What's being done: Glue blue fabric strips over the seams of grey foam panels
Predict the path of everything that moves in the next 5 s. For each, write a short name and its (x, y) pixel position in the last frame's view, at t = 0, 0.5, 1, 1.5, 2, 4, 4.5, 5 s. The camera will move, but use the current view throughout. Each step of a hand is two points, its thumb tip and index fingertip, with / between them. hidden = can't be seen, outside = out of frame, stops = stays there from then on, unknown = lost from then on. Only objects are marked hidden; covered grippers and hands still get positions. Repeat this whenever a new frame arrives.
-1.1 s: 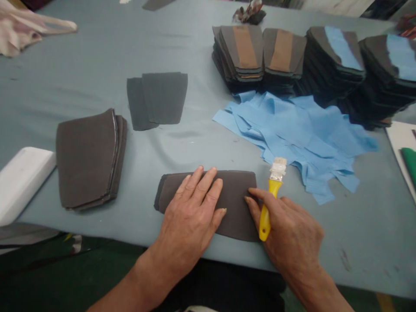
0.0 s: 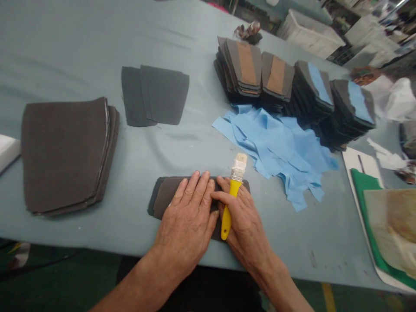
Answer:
yellow-handled glue brush: (233, 193) (237, 193) (229, 195) (234, 193) (236, 191) (276, 203) (245, 203) (207, 202)
left hand: (217, 207)/(214, 181) (215, 208)/(213, 182) (208, 208)/(208, 182) (208, 209)/(209, 183) (214, 224)/(208, 182) (155, 223)/(142, 170) (180, 262)/(188, 243) (206, 242)/(210, 221)
right hand: (224, 206)/(210, 196) (224, 206)/(217, 197) (205, 218)/(211, 203) (202, 232)/(215, 200) (205, 231)/(218, 200) (234, 250)/(246, 203) unknown

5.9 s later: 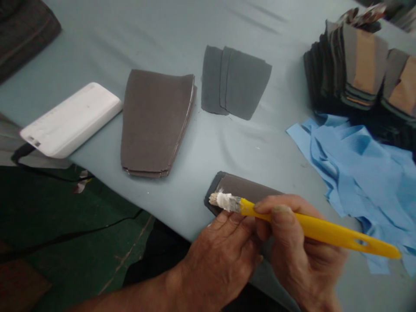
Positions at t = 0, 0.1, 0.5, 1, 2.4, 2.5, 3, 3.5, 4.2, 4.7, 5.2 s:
yellow-handled glue brush: (293, 219) (291, 218) (289, 220) (308, 214) (300, 237) (307, 245) (357, 233) outside (322, 224) (291, 217) outside
left hand: (264, 247)/(269, 227) (265, 246)/(270, 227) (265, 247)/(269, 226) (265, 250)/(267, 222) (261, 245)/(267, 229) (261, 246)/(269, 227) (263, 245)/(266, 224) (257, 242)/(266, 222) (278, 257)/(275, 221) (266, 249)/(273, 227) (261, 246)/(269, 227)

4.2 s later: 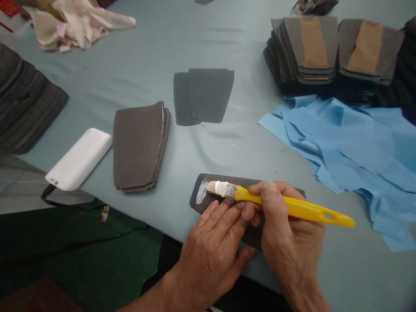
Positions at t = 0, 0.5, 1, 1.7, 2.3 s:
yellow-handled glue brush: (276, 203) (245, 201) (397, 237) outside outside
left hand: (257, 245)/(254, 210) (247, 239)/(252, 217) (246, 238)/(251, 218) (241, 234)/(249, 212) (240, 231)/(252, 213)
right hand: (262, 182)/(249, 197) (232, 179)/(226, 198) (405, 214)/(359, 224) outside/(400, 263) outside/(386, 255)

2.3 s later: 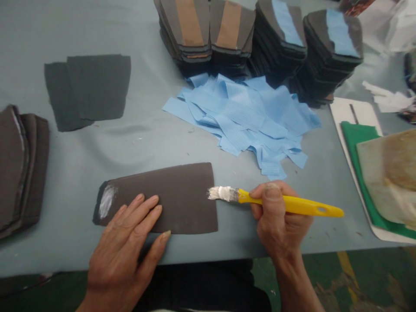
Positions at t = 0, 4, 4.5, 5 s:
yellow-handled glue brush: (273, 201) hidden (201, 236) (212, 239)
blue fabric strip: hidden (126, 223) (134, 267) (133, 262)
right hand: (269, 182)/(251, 199) (138, 228)/(144, 231) unknown

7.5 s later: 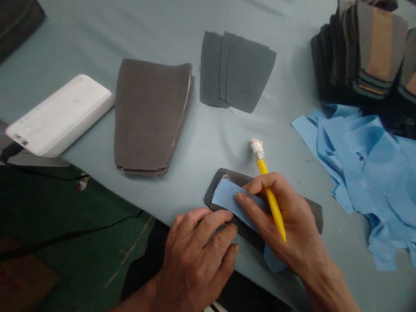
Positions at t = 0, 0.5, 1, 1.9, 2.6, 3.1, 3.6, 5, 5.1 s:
yellow-handled glue brush: (268, 188) (268, 188) (276, 193) (269, 189) (269, 184) (276, 185) (268, 183) (265, 180) (265, 180)
left hand: (230, 236)/(237, 229) (229, 234)/(236, 229) (230, 234)/(237, 230) (228, 235)/(236, 232) (229, 233)/(236, 231) (230, 233)/(236, 230) (231, 235)/(236, 232) (220, 195)/(229, 184) (220, 195)/(229, 184)
right hand: (241, 195)/(249, 198) (244, 193)/(250, 197) (245, 196)/(258, 201) (241, 195)/(252, 198) (242, 194)/(247, 199) (243, 194)/(256, 201) (240, 191)/(251, 196) (239, 188)/(248, 193) (239, 189)/(247, 194)

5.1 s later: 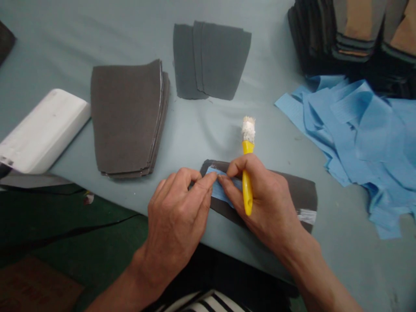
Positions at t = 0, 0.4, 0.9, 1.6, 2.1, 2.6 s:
yellow-handled glue brush: (248, 166) (248, 166) (327, 196) (353, 201) (353, 200) (357, 200)
blue fabric strip: (242, 199) (241, 200) (257, 200) (264, 198) (261, 196) (260, 194)
right hand: (225, 178)/(232, 181) (223, 178)/(231, 181) (290, 200)/(300, 205) (313, 200)/(324, 205) (311, 200)/(321, 207) (315, 199)/(323, 208)

